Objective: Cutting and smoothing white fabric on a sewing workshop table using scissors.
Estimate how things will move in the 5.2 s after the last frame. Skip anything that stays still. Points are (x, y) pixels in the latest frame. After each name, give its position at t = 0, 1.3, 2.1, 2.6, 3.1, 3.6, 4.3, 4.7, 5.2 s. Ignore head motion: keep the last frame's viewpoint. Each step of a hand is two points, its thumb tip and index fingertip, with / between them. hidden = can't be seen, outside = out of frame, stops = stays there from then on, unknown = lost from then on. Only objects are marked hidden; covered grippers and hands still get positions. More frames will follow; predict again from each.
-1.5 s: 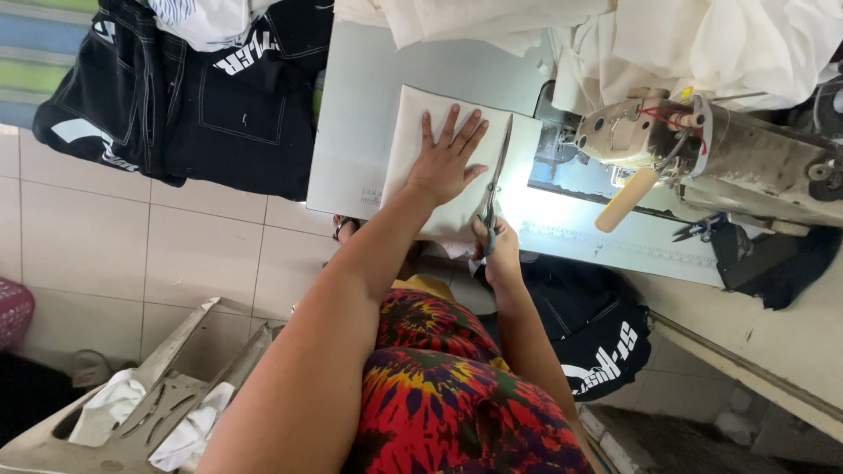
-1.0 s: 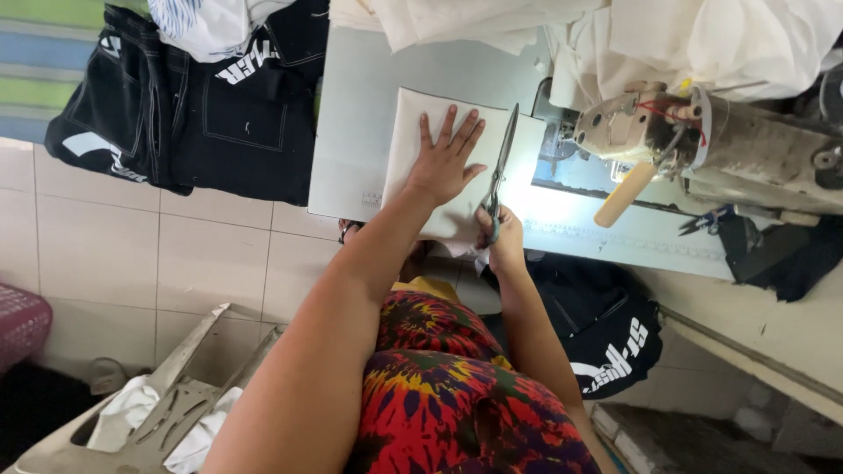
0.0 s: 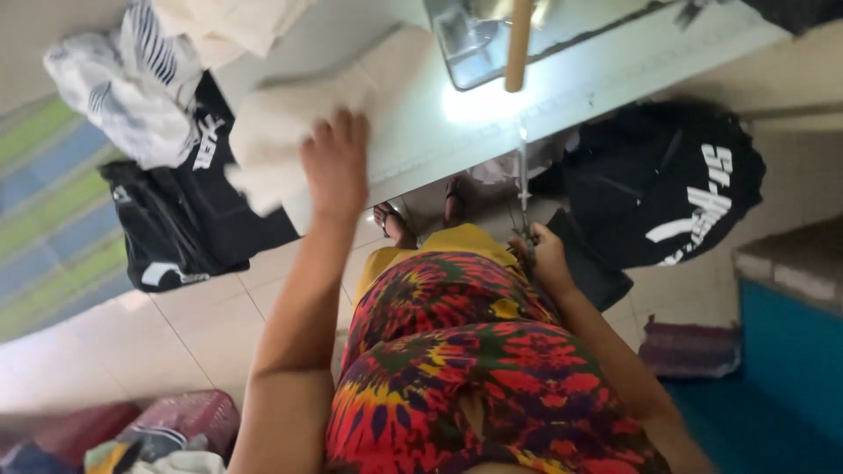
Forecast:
large metal scissors: (524, 198) (497, 192) (488, 177) (483, 160) (514, 139) (583, 62) (573, 58) (581, 71) (581, 71)
folded white fabric stack: (323, 118) (387, 129) (381, 142) (381, 142) (381, 142) (409, 155) outside outside outside
left hand: (356, 135)/(357, 124) (416, 162)/(412, 129) (436, 159)/(430, 122) (438, 170)/(434, 135) (431, 166)/(426, 134) (405, 123)/(405, 116) outside (369, 56)/(376, 36) outside
right hand: (507, 240)/(521, 245) (537, 226)/(501, 245) (512, 216)/(495, 226) (506, 191)/(486, 205) (517, 160)/(518, 169) (550, 101)/(573, 104) (565, 96)/(574, 86) (452, 113)/(457, 85) (443, 112)/(445, 92)

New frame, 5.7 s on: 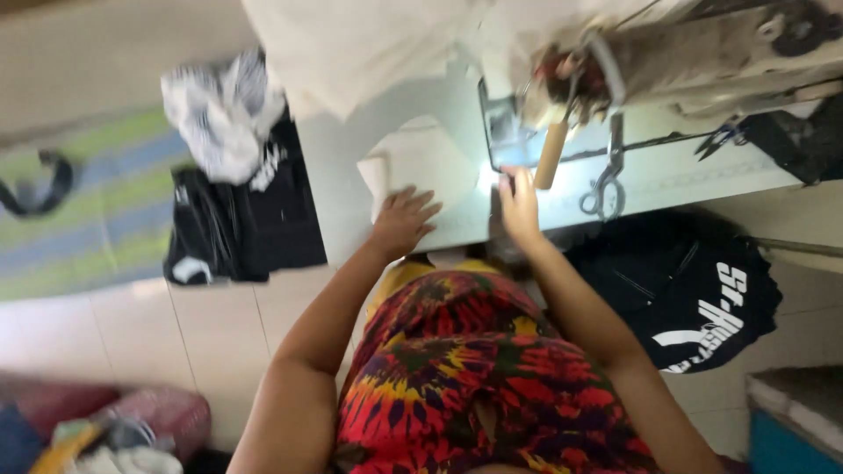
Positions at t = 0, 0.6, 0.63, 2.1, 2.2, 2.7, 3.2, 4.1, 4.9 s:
white fabric piece: (415, 165) (408, 199) (407, 199) (410, 185) (422, 196) (431, 186) (455, 187) stops
white fabric piece: hidden hidden hidden hidden hidden hidden hidden (412, 79) (374, 170)
left hand: (433, 225)/(439, 208) (457, 201)/(450, 201) (454, 202)/(447, 202) (300, 236)/(307, 219) (308, 241)/(316, 225) (335, 226)/(316, 206) (410, 167)/(410, 153) (357, 109)/(337, 113) (355, 223)/(352, 217)
right hand: (501, 182)/(504, 171) (459, 216)/(461, 215) (461, 213)/(462, 213) (520, 221)/(516, 222) (526, 229)/(513, 224) (477, 194)/(483, 167) (526, 179)/(537, 151) (527, 181)/(551, 156) (367, 184)/(366, 174)

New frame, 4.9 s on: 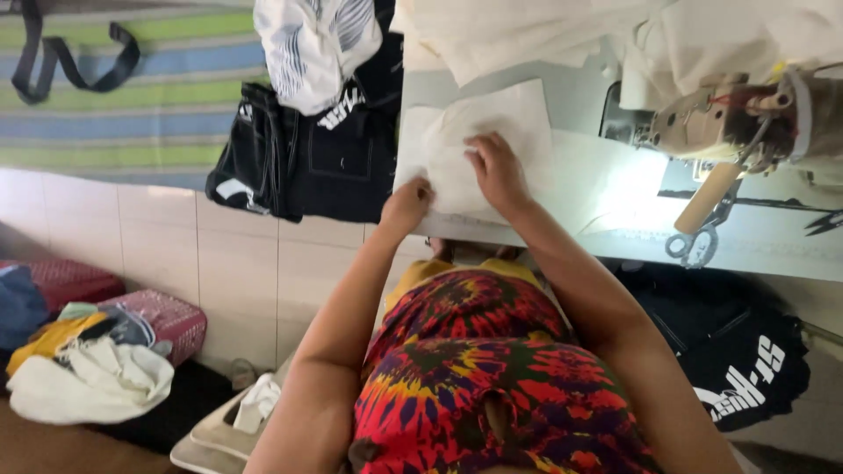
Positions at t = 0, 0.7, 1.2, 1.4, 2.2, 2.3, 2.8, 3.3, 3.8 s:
white fabric piece: (472, 142) (467, 89) (521, 168) (522, 167) (527, 165) (526, 164) (518, 171) (516, 176) (514, 180)
left hand: (433, 191)/(429, 184) (353, 78)/(359, 42) (391, 168)/(404, 171) (408, 168)/(414, 157) (397, 183)/(405, 164) (395, 182)/(405, 164) (401, 187)/(413, 167) (402, 188)/(414, 166) (403, 179)/(415, 159)
right hand: (464, 156)/(465, 145) (565, 87)/(572, 88) (603, 222)/(623, 226) (616, 224)/(634, 209) (600, 232)/(629, 209) (600, 234)/(627, 210) (586, 231)/(587, 213) (579, 252)/(577, 236) (581, 251)/(576, 246)

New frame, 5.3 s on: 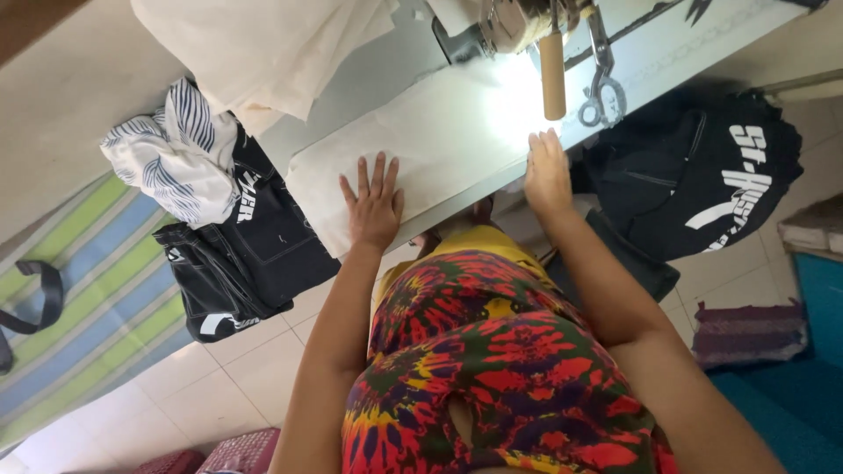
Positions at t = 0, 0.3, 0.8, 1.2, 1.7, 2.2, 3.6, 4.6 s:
white fabric piece: (421, 147) (427, 148) (453, 146) stops
white fabric piece: hidden hidden hidden hidden outside outside (365, 142) (307, 146)
left hand: (401, 194)/(397, 161) (402, 193)/(398, 162) (397, 193)/(389, 166) (371, 143)/(359, 118) outside outside (396, 177)/(388, 170) (254, 225)/(224, 226)
right hand: (532, 152)/(532, 136) (543, 147)/(536, 143) (422, 170)/(413, 156) (519, 107)/(529, 71) (526, 110)/(527, 82) (534, 124)/(527, 85) (399, 166)/(396, 174) (421, 120)/(412, 114)

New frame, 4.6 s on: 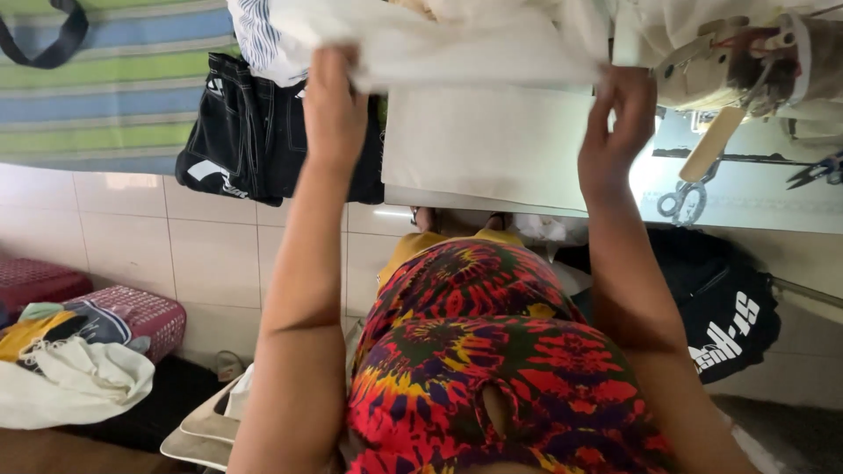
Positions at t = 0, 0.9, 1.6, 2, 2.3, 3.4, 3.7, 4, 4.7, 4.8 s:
white fabric piece: (468, 46) (525, 141) (526, 141) (528, 142) (530, 144) (577, 148) stops
white fabric piece: hidden hidden hidden hidden hidden outside outside outside (466, 88) (475, 108)
left hand: (370, 81)/(351, 60) (392, 152)/(400, 139) (396, 154)/(398, 127) (398, 152)/(400, 124) (438, 125)/(444, 109) outside outside outside (420, 130)/(390, 92) (422, 108)/(401, 70)
right hand: (609, 85)/(605, 74) (622, 195)/(642, 174) (603, 205)/(638, 188) (597, 206)/(632, 189) (595, 210)/(631, 191) (625, 173)/(645, 148) (627, 170)/(646, 147) (632, 158)/(659, 136) (613, 161)/(631, 134) (567, 153)/(565, 132)

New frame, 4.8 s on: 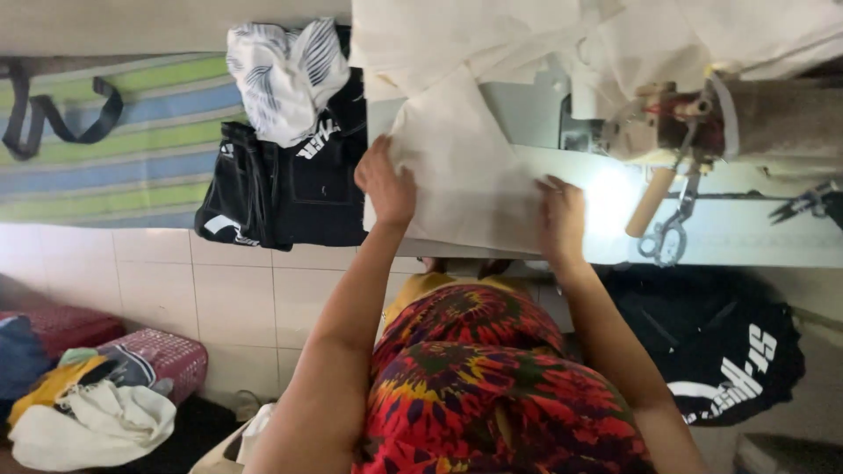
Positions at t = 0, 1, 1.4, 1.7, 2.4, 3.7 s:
white fabric piece: (454, 165) (423, 127) (452, 182) (427, 157) (499, 196) (484, 205)
left hand: (405, 167)/(382, 137) (361, 135)/(363, 122) (319, 194)/(323, 181) (297, 130)/(299, 144) (383, 211)/(381, 194) (453, 196)/(458, 167)
right hand: (544, 202)/(540, 183) (492, 120)/(480, 111) (563, 222)/(556, 221) (551, 169)/(551, 178) (570, 250)/(591, 234) (518, 208)/(519, 195)

